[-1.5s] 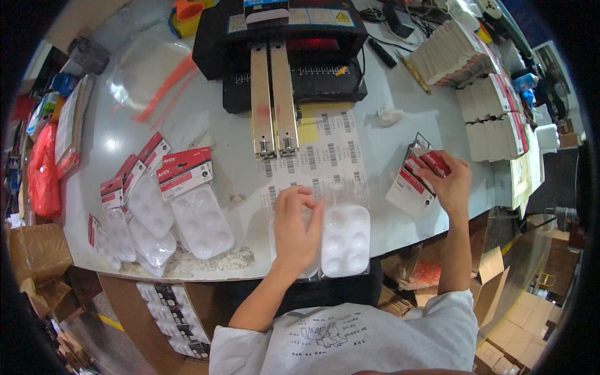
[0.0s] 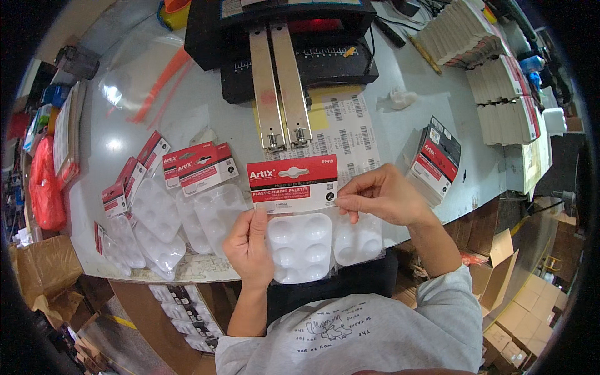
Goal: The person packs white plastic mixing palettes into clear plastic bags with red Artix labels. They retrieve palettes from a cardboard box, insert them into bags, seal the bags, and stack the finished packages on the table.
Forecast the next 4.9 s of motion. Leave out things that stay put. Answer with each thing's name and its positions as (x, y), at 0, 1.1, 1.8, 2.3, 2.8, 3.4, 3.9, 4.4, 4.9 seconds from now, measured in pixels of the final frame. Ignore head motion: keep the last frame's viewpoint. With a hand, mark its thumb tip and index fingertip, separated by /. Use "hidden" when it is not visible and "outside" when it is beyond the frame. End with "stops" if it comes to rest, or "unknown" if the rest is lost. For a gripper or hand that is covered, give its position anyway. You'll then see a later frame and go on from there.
bagged white palette: (300, 246) (197, 227) (197, 227) (197, 227) (197, 227) (197, 227) hidden hidden hidden
bagged white palette: hidden (315, 239) (331, 252) (310, 243) (301, 244) (291, 205) (180, 216) stops
red Artix header card: (292, 184) (159, 185) (159, 185) (159, 185) (159, 185) (159, 185) hidden hidden hidden
red Artix header card: (437, 157) (432, 154) (354, 194) (310, 190) (294, 187) (279, 141) (145, 182) stops
red Artix header card: hidden hidden (439, 157) (439, 157) (439, 157) (439, 157) (435, 153) (332, 210) (300, 192)
left hand: (259, 214)/(267, 213) (290, 199)/(275, 194) (315, 220)/(321, 221) (275, 209)/(284, 210) (259, 210)/(271, 211) (234, 165)/(241, 171) (292, 212)/(283, 209) (296, 227)/(300, 224) (268, 216)/(274, 214)
right hand: (343, 206)/(342, 208) (421, 180)/(443, 125) (340, 211)/(354, 185) (347, 202)/(350, 194) (339, 203)/(340, 211) (344, 148)/(342, 144) (426, 167)/(442, 124) (327, 220)/(339, 193) (338, 202)/(344, 192)

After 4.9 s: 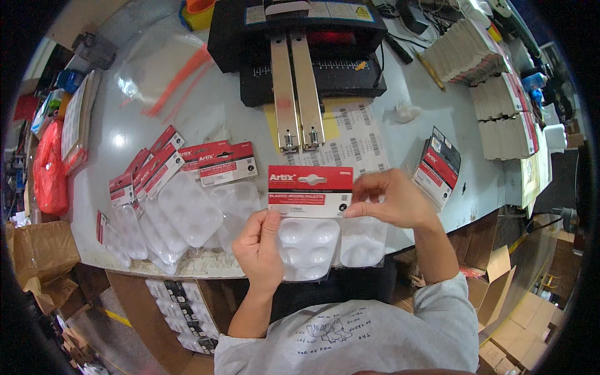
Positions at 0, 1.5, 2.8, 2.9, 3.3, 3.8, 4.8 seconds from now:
bagged white palette: (307, 247) (213, 211) (213, 211) (213, 211) (213, 211) (213, 211) hidden
bagged white palette: hidden (321, 235) (315, 242) (313, 240) (305, 227) (283, 213) (203, 214)
bagged white palette: (363, 239) (363, 239) (363, 239) (363, 239) (363, 239) (363, 239) (339, 256)
red Artix header card: (310, 191) (192, 163) (192, 163) (192, 163) (192, 163) (192, 163) hidden
red Artix header card: (438, 166) (437, 160) (319, 185) (312, 184) (297, 171) (282, 154) (197, 156)
red Artix header card: hidden hidden (441, 163) (441, 163) (441, 163) (441, 163) (369, 200)
left hand: (277, 214)/(282, 213) (346, 207)/(334, 200) (287, 206)/(292, 208) (278, 203)/(285, 203) (264, 187)/(271, 202) (239, 169)/(236, 166) (328, 224)/(332, 222)
right hand: (344, 204)/(350, 197) (423, 187)/(444, 136) (351, 197)/(357, 182) (348, 208)/(349, 204) (336, 186)/(333, 196) (358, 159)/(358, 149) (359, 216)/(368, 188)

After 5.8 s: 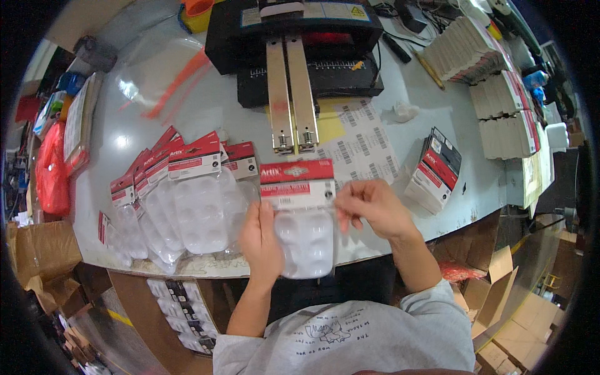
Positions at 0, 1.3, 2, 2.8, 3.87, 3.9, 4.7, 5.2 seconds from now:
bagged white palette: (201, 214) (189, 235) hidden hidden hidden hidden hidden hidden
bagged white palette: (304, 242) (232, 196) hidden hidden hidden hidden hidden hidden
stack of bagged white palettes: hidden hidden hidden (344, 357) (402, 344) (411, 339) (335, 315) (335, 298)
pile of labeled palette packages: (182, 204) (165, 223) (117, 196) hidden hidden hidden hidden hidden
red Artix header card: (195, 157) (162, 188) hidden hidden hidden hidden hidden hidden
red Artix header card: (297, 184) (204, 154) hidden hidden hidden hidden hidden hidden
left hand: (264, 197)/(274, 208) (186, 204)/(146, 193) (117, 200)/(104, 189) (370, 241)/(396, 213) (402, 221)/(430, 212) (405, 237)/(433, 223) (360, 279)/(352, 270) (343, 272)/(339, 261)
right hand: (336, 195)/(336, 205) (265, 192)/(271, 187) (155, 223)/(167, 192) (344, 357)/(349, 357) (397, 351)/(410, 351) (398, 347)/(413, 346) (377, 347)/(391, 343) (326, 359)/(339, 357)

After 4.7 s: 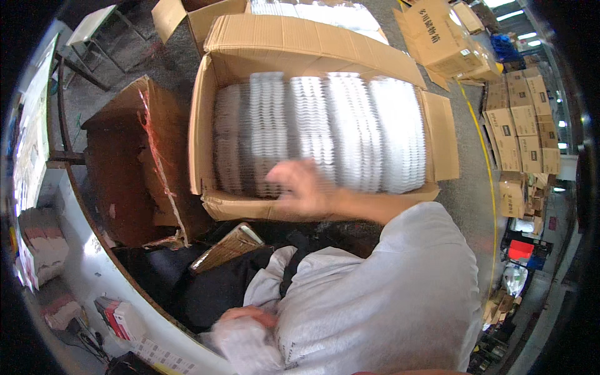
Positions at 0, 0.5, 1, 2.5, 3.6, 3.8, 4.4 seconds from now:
stack of bagged white palettes: (246, 345) (234, 347) (210, 372) outside stops
red Artix header card: (115, 319) (115, 319) (115, 319) (120, 345) outside outside outside
left hand: (216, 311)/(221, 296) (220, 325)/(220, 311) (218, 372)/(212, 363) outside outside outside outside
right hand: (298, 210)/(288, 186) (367, 186)/(361, 171) (179, 254)/(164, 249) (127, 341)/(116, 332) outside/(183, 369) (186, 371)/(190, 367) (172, 370)/(176, 368)

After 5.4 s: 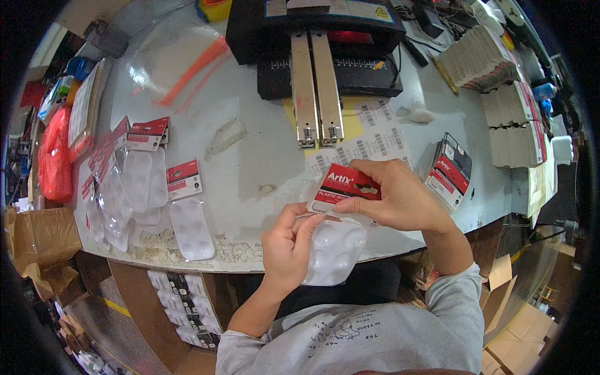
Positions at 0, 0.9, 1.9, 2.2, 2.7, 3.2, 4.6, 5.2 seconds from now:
bagged white palette: (333, 249) (318, 214) (220, 228) stops
bagged white palette: hidden hidden (320, 239) (333, 256) (316, 248) (312, 237) (313, 202) (189, 208)
red Artix header card: (347, 190) (309, 151) (190, 181) (190, 181) (190, 181) (190, 181) (190, 181) hidden
red Artix header card: (451, 171) (451, 171) (449, 170) (353, 197) (318, 185) (309, 173) (305, 136) (190, 155)
left hand: (315, 215)/(314, 212) (279, 170)/(283, 184) (308, 208)/(303, 210) (320, 220)/(322, 221) (282, 208)/(293, 212) (274, 186)/(287, 194) (274, 154)/(287, 168) (303, 209)/(291, 204)
right hand: (341, 209)/(352, 180) (347, 168)/(345, 178) (429, 179)/(439, 150) (340, 212)/(355, 189) (358, 209)/(357, 209) (345, 189)/(344, 197) (346, 154)/(340, 159) (439, 184)/(454, 140)

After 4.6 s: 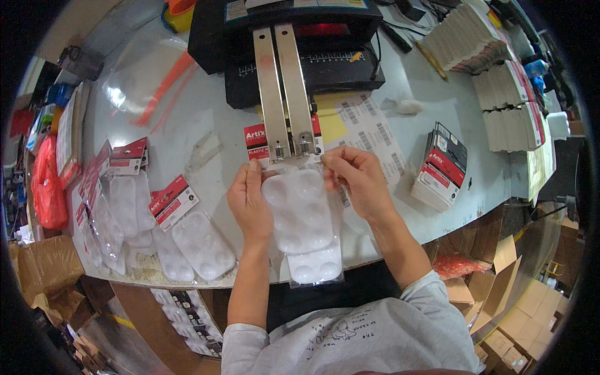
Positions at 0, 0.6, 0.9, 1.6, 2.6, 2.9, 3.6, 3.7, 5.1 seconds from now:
bagged white palette: (299, 210) (166, 240) stops
bagged white palette: hidden (314, 249) (314, 270) (311, 272) (302, 258) (302, 267) (240, 227) (207, 230) (207, 230)
bagged white palette: hidden hidden hidden hidden hidden hidden (315, 243) (315, 243) (306, 253)
red Artix header card: (283, 142) (169, 177) (169, 177) (169, 177) (169, 177) (169, 177) (169, 177) hidden hidden
red Artix header card: (443, 161) (441, 155) (444, 152) (388, 173) (294, 200) (294, 208) (224, 167) (179, 185) (179, 185)
red Artix header card: hidden hidden hidden (385, 148) (385, 148) (385, 148) (385, 148) (386, 150) (294, 197)
left hand: (252, 165)/(268, 178) (290, 218)/(277, 214) (293, 229)/(298, 229) (295, 235)/(302, 232) (262, 220)/(274, 222) (259, 224)/(271, 230) (210, 186)/(209, 189) (188, 196)/(174, 193) (263, 217)/(276, 223)
right hand: (327, 158)/(322, 164) (433, 177)/(446, 129) (428, 161)/(436, 139) (371, 177)/(384, 148) (341, 214)/(338, 218) (341, 222)/(341, 229) (387, 125)/(384, 129) (395, 129)/(399, 116) (347, 212)/(344, 213)

